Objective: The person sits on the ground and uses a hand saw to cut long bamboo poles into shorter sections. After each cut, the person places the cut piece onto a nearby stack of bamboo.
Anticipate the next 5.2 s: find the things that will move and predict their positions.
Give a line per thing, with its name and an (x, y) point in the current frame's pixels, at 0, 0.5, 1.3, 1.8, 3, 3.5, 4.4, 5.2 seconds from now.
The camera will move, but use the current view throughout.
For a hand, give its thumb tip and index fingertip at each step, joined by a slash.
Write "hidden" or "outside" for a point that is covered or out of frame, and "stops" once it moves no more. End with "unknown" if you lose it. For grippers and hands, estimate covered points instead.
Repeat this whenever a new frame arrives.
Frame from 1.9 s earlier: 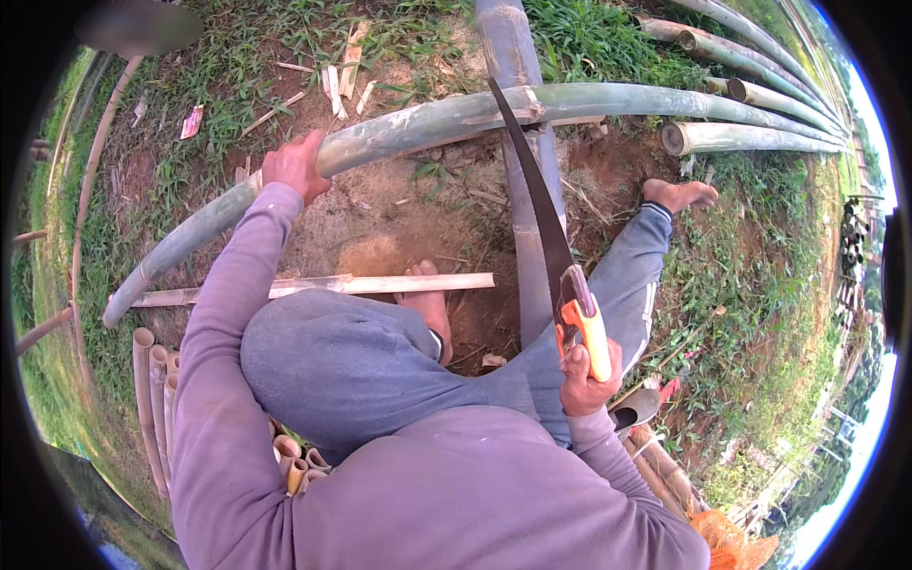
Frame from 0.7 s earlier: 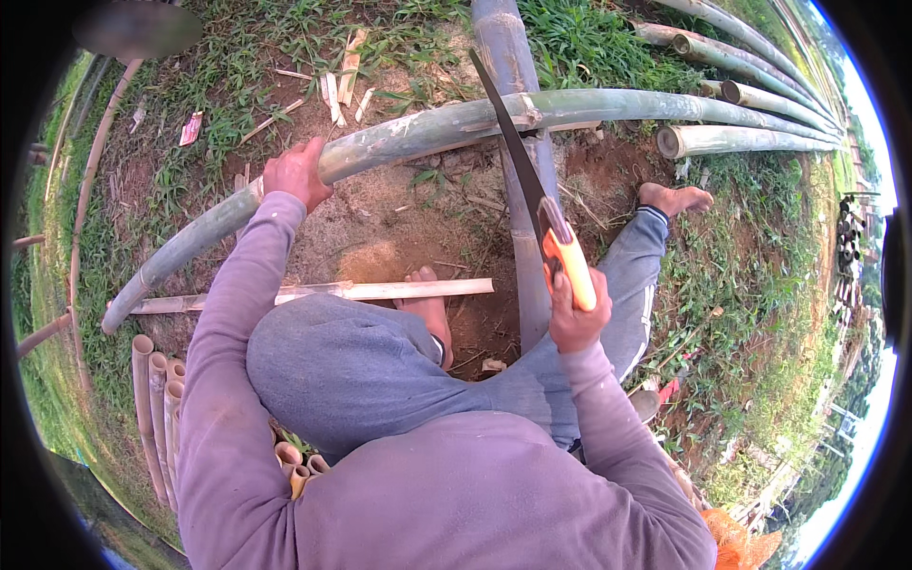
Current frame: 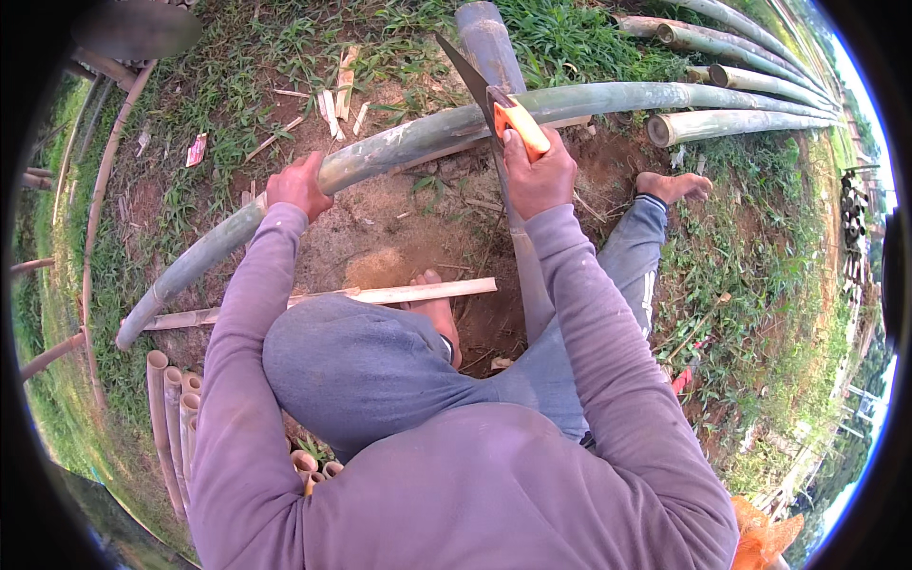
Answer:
hand saw with orange handle: (494, 104) (494, 109) (538, 234) (492, 117) (518, 187) (541, 242) (520, 196) (504, 157)
right hand: (505, 147)/(519, 147) (506, 143)/(521, 143) (562, 302)/(571, 294) (502, 158)/(515, 155) (539, 244)/(547, 239) (562, 304)/(571, 295) (540, 257)/(553, 250) (521, 211)/(533, 207)

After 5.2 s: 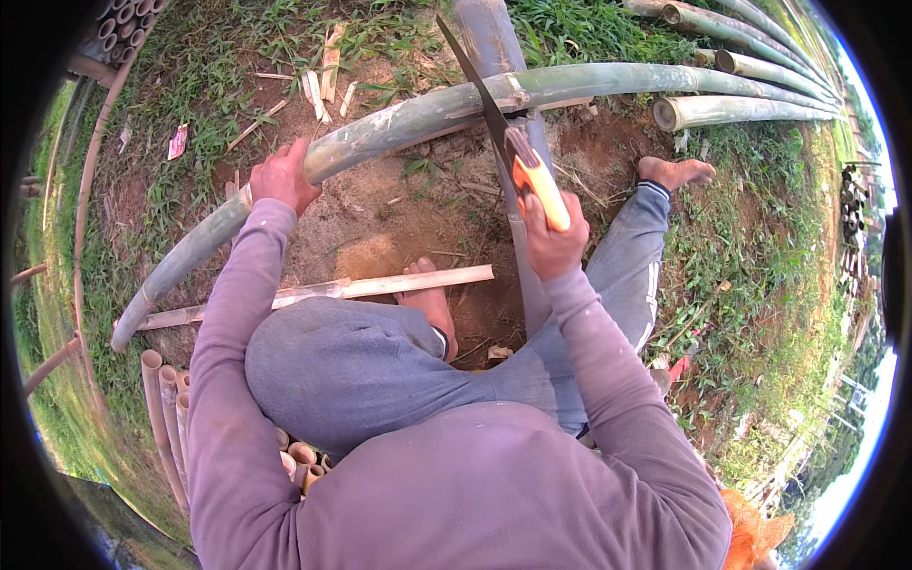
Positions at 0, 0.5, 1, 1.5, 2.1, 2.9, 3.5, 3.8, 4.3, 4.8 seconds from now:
hand saw with orange handle: (510, 140) (529, 198) (546, 234) (552, 248) (540, 232) (483, 106) (502, 162) (489, 126) (496, 153) (495, 173)
right hand: (526, 199)/(540, 195) (543, 260)/(558, 251) (557, 293)/(570, 284) (566, 321)/(575, 310) (554, 295)/(565, 288) (503, 147)/(517, 149) (525, 228)/(540, 223) (510, 177)/(525, 181) (522, 210)/(537, 211) (520, 239)/(537, 236)

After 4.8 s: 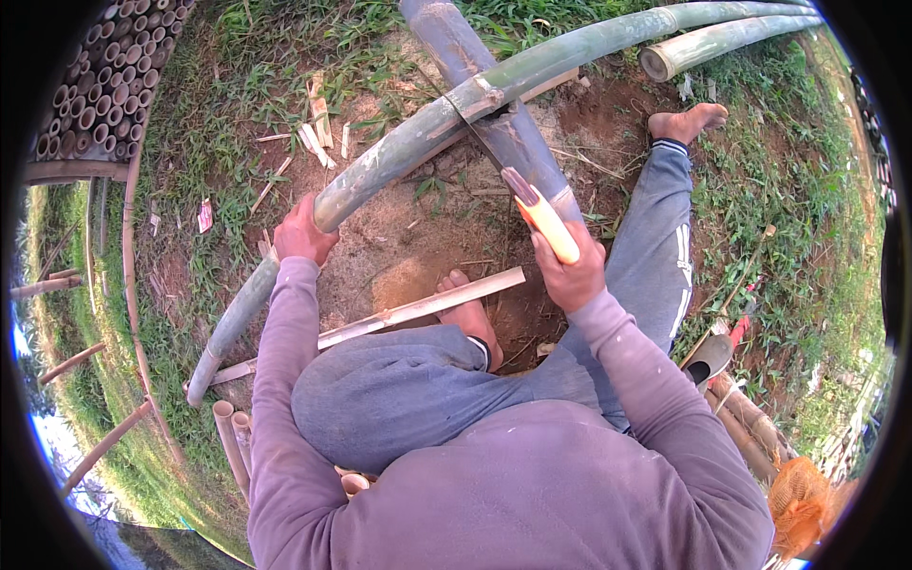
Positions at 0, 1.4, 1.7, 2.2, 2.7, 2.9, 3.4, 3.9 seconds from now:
hand saw with orange handle: (507, 172) (534, 220) (478, 136) (543, 186) stops
short green bamboo section: (292, 239) (291, 243) (294, 238) (300, 307) (285, 336) (264, 316) (286, 529) (331, 538)
left hand: (334, 232)/(315, 195) (331, 232)/(312, 197) (327, 234)/(309, 200) (350, 298)/(330, 256) (253, 332)/(265, 315) (242, 328)/(253, 316) (270, 522)/(271, 511) (313, 522)/(326, 541)
right hand: (531, 238)/(547, 232) (553, 280)/(568, 270) (493, 176)/(508, 172) (492, 190)/(495, 169) (517, 163)/(506, 149) (527, 46)/(508, 65) (210, 385)/(236, 351) (374, 495)/(332, 492)

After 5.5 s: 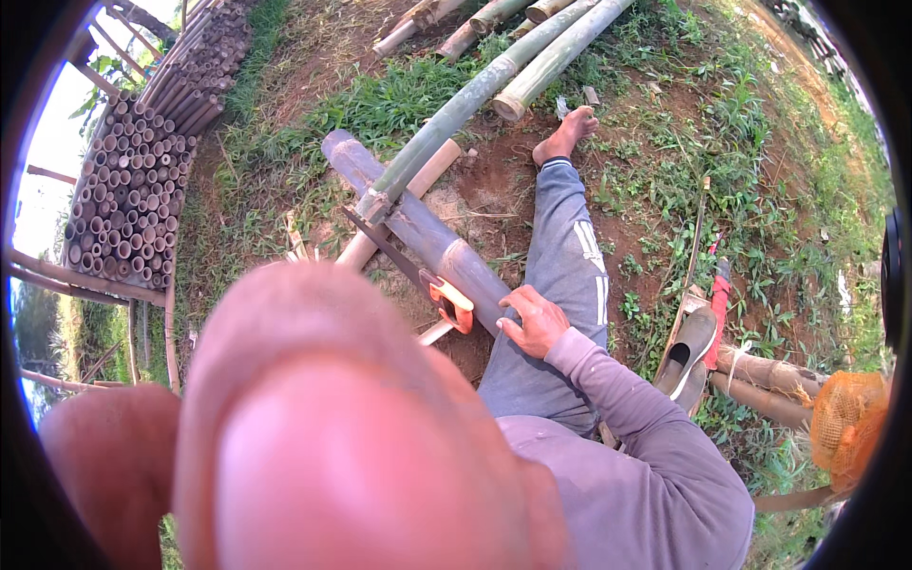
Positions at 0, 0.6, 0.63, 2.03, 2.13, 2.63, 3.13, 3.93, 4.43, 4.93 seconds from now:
long green bamboo pole: (463, 103) (493, 83) (491, 79) outside outside outside outside (519, 46) (512, 30) (419, 138)
left hand: outside/(132, 398) (434, 245)/(426, 218) (438, 240)/(429, 214) unknown
right hand: (501, 324)/(503, 304) (344, 332)/(309, 274) (337, 335)/(301, 279) unknown

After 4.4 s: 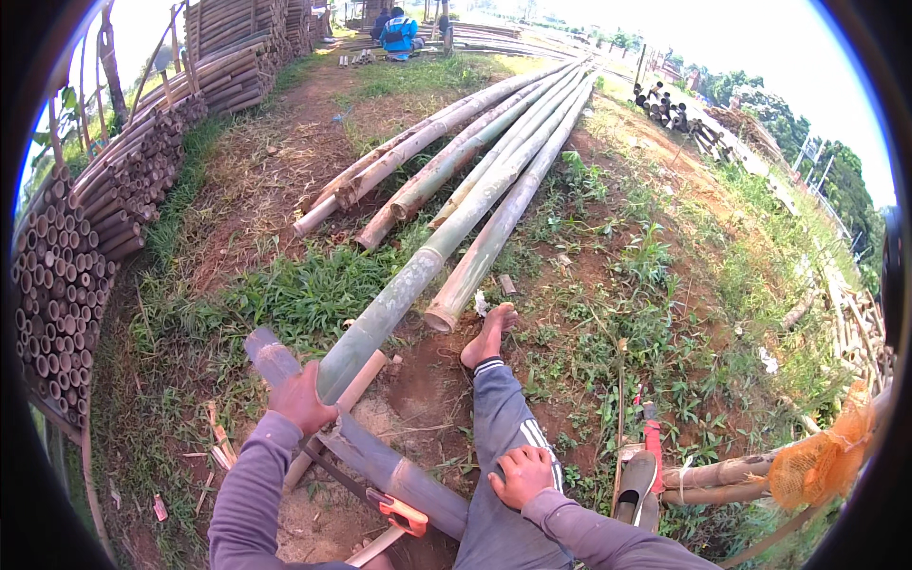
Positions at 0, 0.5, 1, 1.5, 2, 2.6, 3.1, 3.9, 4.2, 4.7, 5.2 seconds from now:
hand saw with orange handle: (370, 496) (370, 496) (370, 496) (370, 496) (370, 496) (370, 496) (370, 496) (414, 524) (482, 472) (417, 431) (425, 433)
long green bamboo pole: (432, 256) (391, 365) (357, 414) (357, 367) stops
pale split bamboo measuring strip: (373, 547) (373, 547) outside outside outside (267, 541) (266, 528) (262, 504) stops
left hand: (333, 415)/(311, 376) outside outside outside outside (257, 554)/(256, 546) (277, 519)/(254, 502) (276, 513)/(258, 490) (271, 514)/(254, 491) stops
right hand: (492, 475)/(501, 462) (412, 333)/(408, 344) (272, 471)/(281, 476) (387, 554)/(367, 535) (370, 511)/(352, 500) (367, 437)/(346, 420) (339, 428)/(322, 407) (460, 533)/(440, 512) (553, 481)/(540, 450) (459, 455)/(454, 430) (462, 452)/(454, 428)

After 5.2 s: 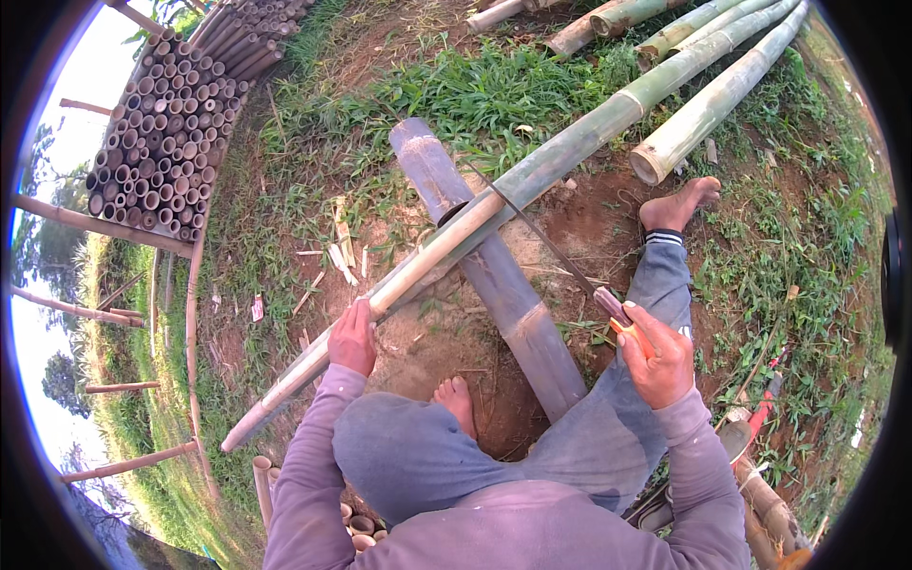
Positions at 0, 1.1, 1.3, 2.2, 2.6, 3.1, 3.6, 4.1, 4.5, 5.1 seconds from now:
hand saw with orange handle: (591, 291) (617, 287) (586, 268) (456, 299) (454, 299) (442, 300) (454, 305) (468, 319) (437, 261) (443, 274)
long green bamboo pole: (527, 178) (527, 178) (526, 192) (489, 219) (490, 214) (487, 213) (491, 217) (491, 219) (497, 215) (495, 200)
pale split bamboo measuring strip: (366, 311) (376, 403) stops
left hand: (370, 326)/(363, 299) (405, 391)/(399, 361) (395, 314)/(376, 274) (345, 356)/(331, 329) (347, 354)/(330, 330) (345, 351)/(330, 325) (344, 351)/(330, 326) (343, 353)/(329, 329) (343, 347)/(331, 323) (346, 346)/(326, 317)
right hand: (618, 330)/(624, 297) (638, 363)/(658, 322) (599, 369)/(630, 314) (480, 361)/(496, 340) (477, 369)/(495, 338) (462, 359)/(477, 324) (476, 367)/(488, 333) (484, 384)/(498, 351) (458, 308)/(463, 280) (469, 323)/(481, 302)

